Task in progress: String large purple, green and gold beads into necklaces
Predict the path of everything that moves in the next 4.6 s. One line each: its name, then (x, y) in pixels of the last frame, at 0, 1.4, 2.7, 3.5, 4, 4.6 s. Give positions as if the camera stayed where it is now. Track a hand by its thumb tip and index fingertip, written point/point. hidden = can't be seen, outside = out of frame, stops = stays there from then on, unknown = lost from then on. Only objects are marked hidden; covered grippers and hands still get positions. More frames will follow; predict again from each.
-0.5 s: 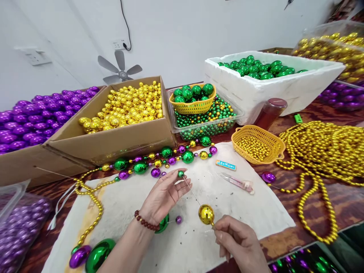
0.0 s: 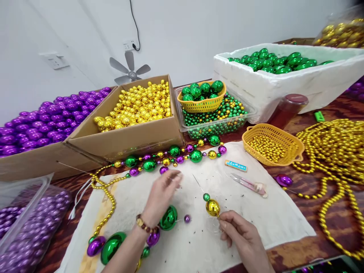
long beading needle: (199, 186) (201, 184) hidden (194, 193) hidden hidden
large gold bead: (213, 208) (215, 207) hidden (204, 214) (201, 213) (213, 205)
small green bead: (206, 197) (208, 196) hidden (199, 204) (198, 203) (209, 191)
large purple bead: (164, 170) (182, 173) (181, 169) (185, 175) (191, 185) (210, 179)
left hand: (181, 177)/(182, 174) (184, 172)/(186, 167) (176, 167)/(179, 158) (182, 173)/(184, 164) (187, 186)/(188, 174) (208, 173)/(214, 170)

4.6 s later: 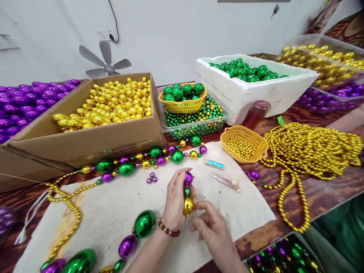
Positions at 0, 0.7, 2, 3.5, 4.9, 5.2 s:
long beading needle: hidden (220, 182) (274, 194) (215, 194) (221, 177) (226, 179)
large gold bead: (188, 206) (193, 209) (173, 241) (172, 228) stops
small green bead: (187, 192) (202, 202) hidden (184, 219) stops
large purple bead: (188, 179) (213, 195) (192, 214) (195, 215) stops
small gold bead: hidden hidden hidden (190, 169) hidden (221, 186)
left hand: (187, 173)/(193, 170) (220, 188)/(223, 194) (191, 213)/(197, 201) (190, 169)/(193, 166) (225, 182)/(223, 187) (226, 183)/(223, 190)
right hand: (196, 213)/(195, 208) (230, 179)/(227, 181) (290, 181)/(287, 179) (226, 201)/(224, 207) (229, 171)/(225, 173) (235, 173)/(232, 174)

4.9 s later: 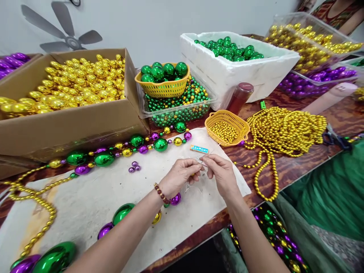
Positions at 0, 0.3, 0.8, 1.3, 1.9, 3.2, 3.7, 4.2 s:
long beading needle: (202, 162) (206, 163) (264, 122) (236, 108) (209, 109) hidden hidden hidden
small gold bead: hidden (201, 170) (195, 182) (188, 195) stops
left hand: (204, 165)/(204, 170) (205, 166)/(203, 174) (201, 177)/(202, 182) (198, 169)/(200, 164) (199, 150)/(201, 153) (193, 202)/(194, 202) (186, 203)/(185, 203) (195, 190)/(194, 195)
right hand: (209, 155)/(206, 157) (215, 156)/(212, 158) (257, 134)/(253, 136) (229, 128)/(227, 134) (200, 139)/(198, 147) unknown

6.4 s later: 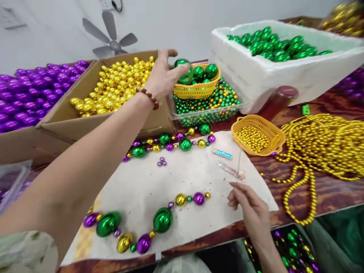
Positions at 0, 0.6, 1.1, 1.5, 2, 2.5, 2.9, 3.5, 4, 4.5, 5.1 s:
long beading needle: (239, 165) (203, 169) (198, 177) (192, 177) (197, 178) (185, 152) (193, 155) (184, 160) (187, 166) (186, 164) (179, 156)
large green bead: hidden (177, 159) (177, 155) (177, 154) (183, 157) (191, 166) (201, 170) (199, 174) (200, 177) (199, 177) (192, 166)
small purple bead: hidden hidden hidden hidden hidden hidden hidden (170, 156) (172, 151) (172, 151) (184, 159)
right hand: (237, 191)/(232, 184) (209, 187)/(203, 184) (208, 197)/(200, 195) (207, 203)/(200, 199) (206, 194)/(200, 195) (202, 186)/(196, 186) (208, 181)/(205, 184) (210, 180)/(208, 186) (211, 184)/(209, 191) (210, 183)/(209, 190) (206, 169)/(202, 170)

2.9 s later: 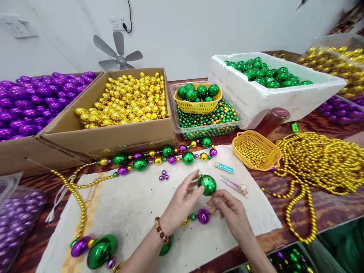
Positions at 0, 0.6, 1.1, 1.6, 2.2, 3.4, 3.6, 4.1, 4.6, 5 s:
long beading needle: (198, 169) (190, 174) (192, 180) (191, 178) (186, 170) (189, 161) (192, 164) (188, 169) (185, 176) (187, 178)
large green bead: (207, 185) (204, 189) (205, 192) (205, 192) (197, 181) (192, 184) (195, 185) (199, 182) stops
small purple bead: hidden (176, 170) (179, 165) (179, 165) (191, 174) (198, 198) (198, 198) hidden hidden hidden
left hand: (197, 185)/(198, 171) (175, 171)/(178, 168) (178, 165)/(183, 165) (178, 164)/(180, 165) (184, 167)/(187, 165) (146, 110)/(136, 112) (141, 101)/(135, 100) (161, 150)/(166, 149) (162, 153)/(165, 151) (165, 155)/(168, 146)
right hand: (215, 197)/(212, 200) (216, 196)/(214, 202) (218, 200)/(216, 207) (216, 199)/(215, 207) (211, 183)/(206, 184) (198, 181)/(192, 179) (201, 183)/(196, 186) (201, 188)/(195, 185) (200, 194)/(193, 191) (199, 192)/(193, 191)

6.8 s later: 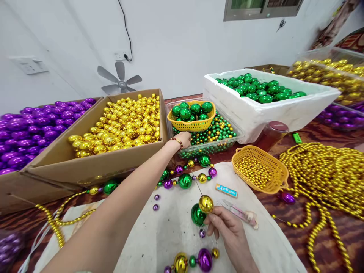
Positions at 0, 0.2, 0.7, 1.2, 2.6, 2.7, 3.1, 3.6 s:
long beading needle: (199, 187) (197, 183) (174, 195) (176, 202) (174, 187) (169, 185) (185, 214) (182, 215)
large gold bead: (206, 204) (204, 200) (187, 215) (186, 216) (186, 204) (184, 207) (180, 205) (158, 198)
small green bead: hidden hidden (162, 179) (167, 193) (177, 195) (174, 197) (170, 196) (149, 190)
left hand: (195, 137)/(194, 134) (193, 139)/(193, 137) (159, 180)/(166, 173) (163, 192)/(166, 179) (183, 202)/(185, 187) (182, 201)/(183, 185) (177, 199)/(177, 185) (154, 191)/(155, 181)
right hand: (212, 214)/(207, 219) (210, 213)/(205, 217) (197, 230)/(192, 232) (195, 227)/(190, 231) (194, 213)/(191, 218) (192, 215)/(189, 219) (192, 220)/(189, 224) (199, 228)/(195, 235)

